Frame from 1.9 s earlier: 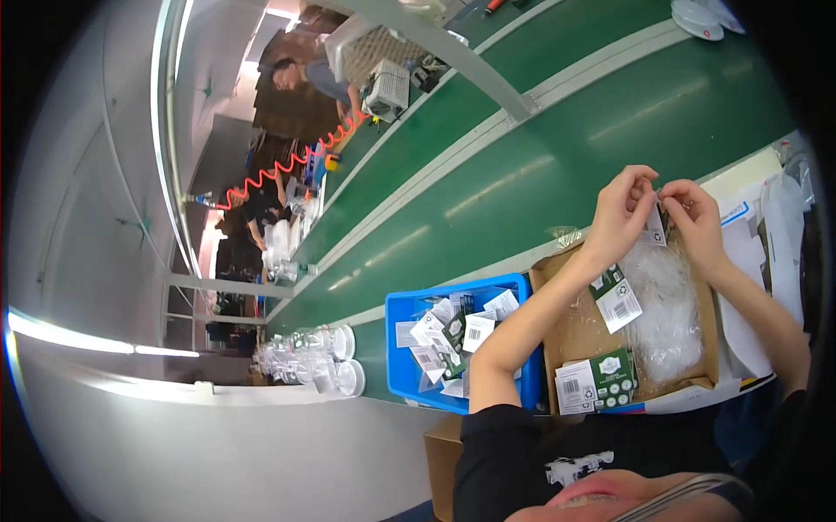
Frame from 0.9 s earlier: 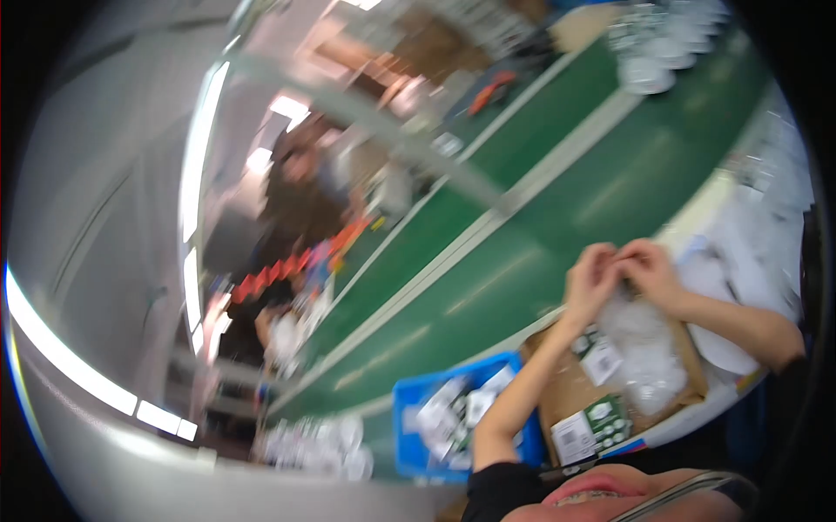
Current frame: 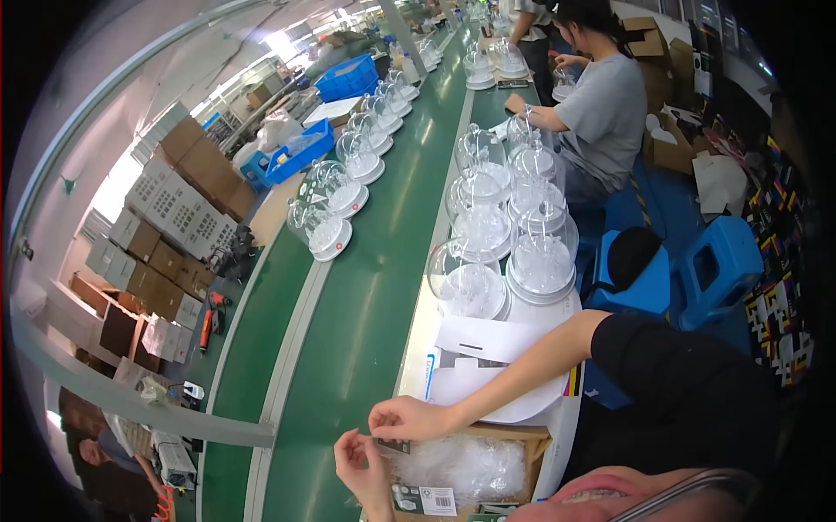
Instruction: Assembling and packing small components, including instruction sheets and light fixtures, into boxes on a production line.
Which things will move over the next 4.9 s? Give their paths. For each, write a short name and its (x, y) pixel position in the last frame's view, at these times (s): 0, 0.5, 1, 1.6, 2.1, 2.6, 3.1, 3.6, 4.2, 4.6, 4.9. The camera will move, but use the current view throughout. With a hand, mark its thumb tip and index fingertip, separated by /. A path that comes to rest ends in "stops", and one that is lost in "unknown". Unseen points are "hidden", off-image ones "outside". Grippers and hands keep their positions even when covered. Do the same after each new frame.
green and white folded hang tag: (392, 446) (394, 446) (403, 443) (409, 434) (411, 426) outside outside outside hidden hidden hidden
left hand: (369, 442)/(356, 432) (373, 439)/(362, 432) (378, 437)/(365, 427) (376, 431)/(365, 422) (375, 424)/(373, 421) outside outside outside (421, 477)/(388, 476) (406, 472)/(395, 468) (425, 501)/(418, 486)
right hand: (376, 435)/(378, 434) (377, 437)/(380, 434) (384, 430)/(382, 430) (386, 414)/(387, 416) (384, 405)/(384, 408) (428, 456)/(409, 454) (398, 452)/(395, 448) (395, 450)/(391, 449) (398, 459)/(394, 456) stops

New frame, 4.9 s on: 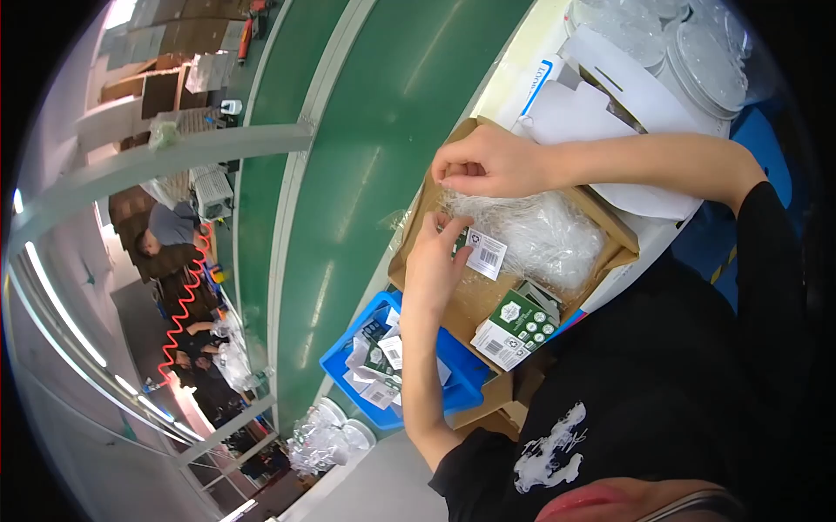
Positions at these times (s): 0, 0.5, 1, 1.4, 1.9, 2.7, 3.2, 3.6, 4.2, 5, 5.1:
green and white folded hang tag: (477, 249) (440, 262) (397, 132) (426, 143) (452, 172) (435, 170) (420, 171) (423, 171) (431, 187) stops
left hand: (467, 249)/(466, 227) (416, 268)/(411, 258) (420, 161)/(376, 134) (451, 153)/(413, 123) (454, 156)/(444, 143) (445, 152)/(437, 141) (428, 161)/(419, 148) (414, 160)/(414, 147) (423, 166)/(422, 162) stops
right hand: (450, 186)/(448, 183) (438, 190)/(440, 186) (447, 150)/(448, 148) (463, 137)/(463, 140) (463, 135)/(459, 137) (457, 138)/(467, 148) (445, 146)/(448, 153) (438, 144)/(442, 152) (434, 140)/(430, 140) (430, 167)/(441, 174) (431, 160)/(440, 172)

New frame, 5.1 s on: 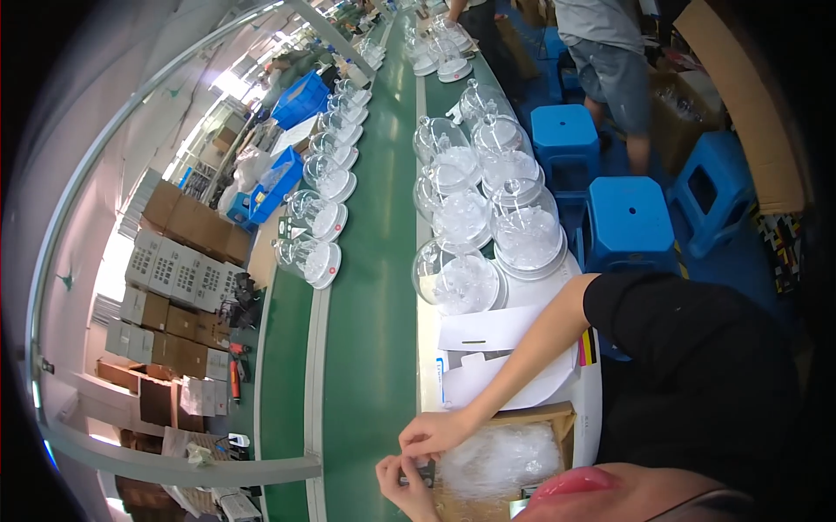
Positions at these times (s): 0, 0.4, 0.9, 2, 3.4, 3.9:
green and white folded hang tag: (419, 471) (405, 468) (406, 476) (408, 460) (415, 444) (425, 442)
left hand: (407, 459)/(404, 457) (394, 461)/(378, 457) (400, 464)/(386, 459) (407, 454)/(383, 449) (405, 446)/(394, 441) (404, 445)/(402, 435)
right hand: (406, 454)/(417, 459) (404, 451)/(414, 459) (417, 460)/(427, 462) (419, 445)/(434, 451) (411, 425)/(421, 435) (405, 417)/(400, 426)

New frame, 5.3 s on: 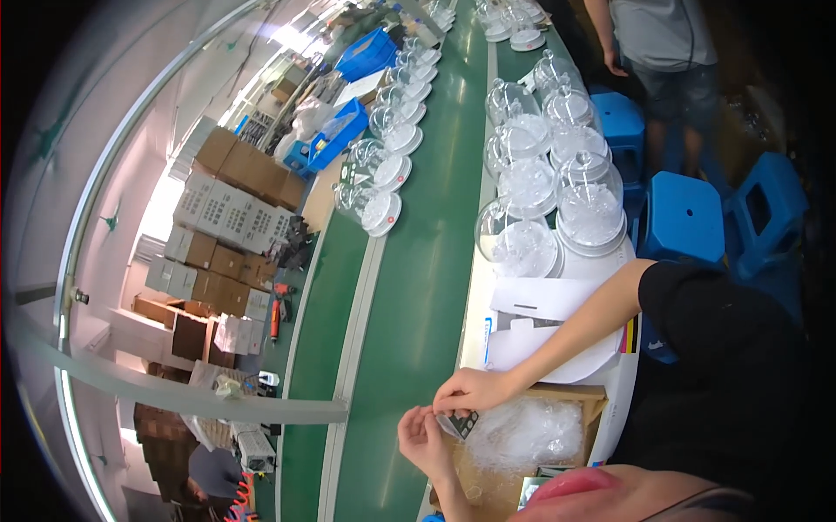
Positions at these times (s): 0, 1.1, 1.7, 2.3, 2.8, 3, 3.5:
green and white folded hang tag: (458, 420) (467, 408) (458, 415) (462, 406) (463, 406) (464, 405) (454, 403)
left hand: (428, 414)/(416, 407) (432, 402)/(423, 393) (431, 406)/(427, 397) (437, 402)/(429, 394) (438, 402)/(431, 405) (452, 401)/(441, 397) (447, 404)/(430, 392)
right hand: (439, 407)/(439, 415) (441, 389)/(442, 395) (449, 389)/(448, 392) (448, 389)/(444, 390) (444, 378)/(444, 379) stops

